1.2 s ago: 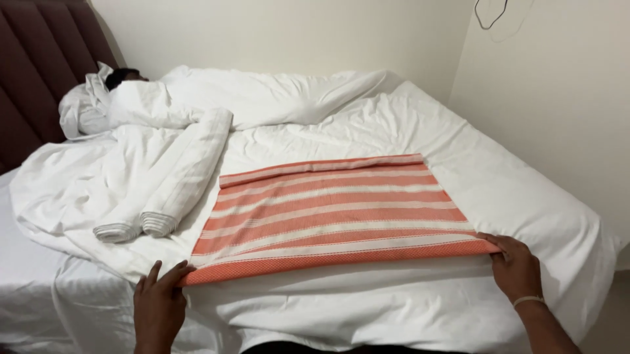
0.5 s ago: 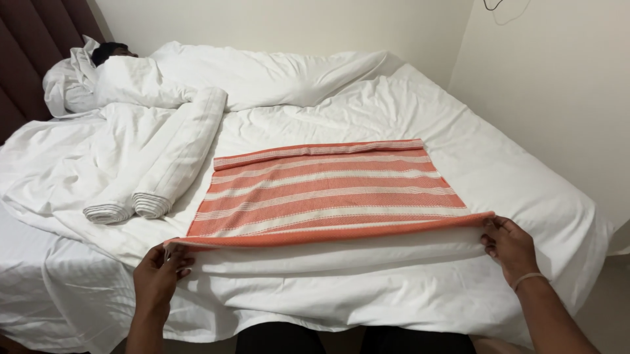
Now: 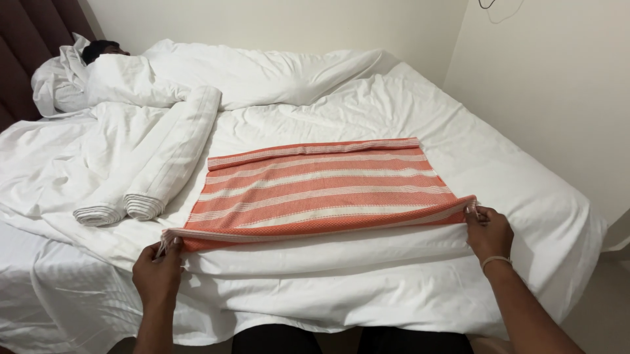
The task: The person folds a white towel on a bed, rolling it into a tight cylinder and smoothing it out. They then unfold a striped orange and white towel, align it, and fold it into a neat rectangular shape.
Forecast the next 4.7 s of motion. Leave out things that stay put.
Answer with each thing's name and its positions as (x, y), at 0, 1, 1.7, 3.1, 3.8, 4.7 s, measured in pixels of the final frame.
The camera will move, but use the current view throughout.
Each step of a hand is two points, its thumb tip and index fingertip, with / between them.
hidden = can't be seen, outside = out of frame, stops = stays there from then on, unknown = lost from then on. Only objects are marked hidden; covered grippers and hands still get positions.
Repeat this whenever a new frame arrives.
orange and white striped towel: (321, 192) (320, 193) (317, 192) (321, 190) (323, 199) (327, 206)
left hand: (177, 239)/(172, 247) (178, 243)/(167, 255) (258, 220)/(242, 211) (217, 255)/(201, 226) (187, 270)/(202, 236) (173, 283)/(189, 250)
right hand: (468, 208)/(471, 212) (466, 212)/(481, 207) (403, 210)/(408, 193) (441, 229)/(435, 206) (472, 238)/(458, 222) (492, 242)/(474, 224)

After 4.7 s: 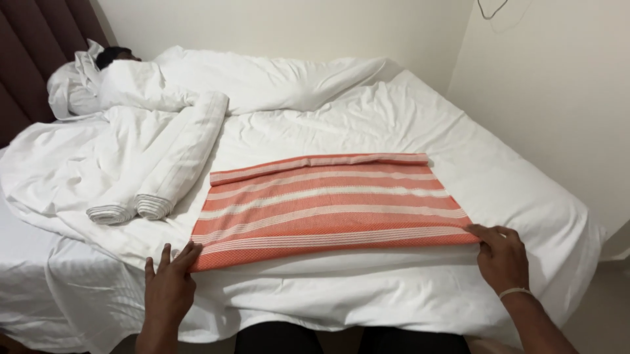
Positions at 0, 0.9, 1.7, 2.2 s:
orange and white striped towel: (329, 207) (327, 199) (323, 191) (327, 190)
left hand: (183, 277)/(199, 246) (189, 246)/(182, 242) (185, 229)/(181, 239) (180, 223)/(176, 228)
right hand: (485, 244)/(468, 228) (471, 223)/(469, 228) (458, 204)/(466, 214) (473, 191)/(484, 185)

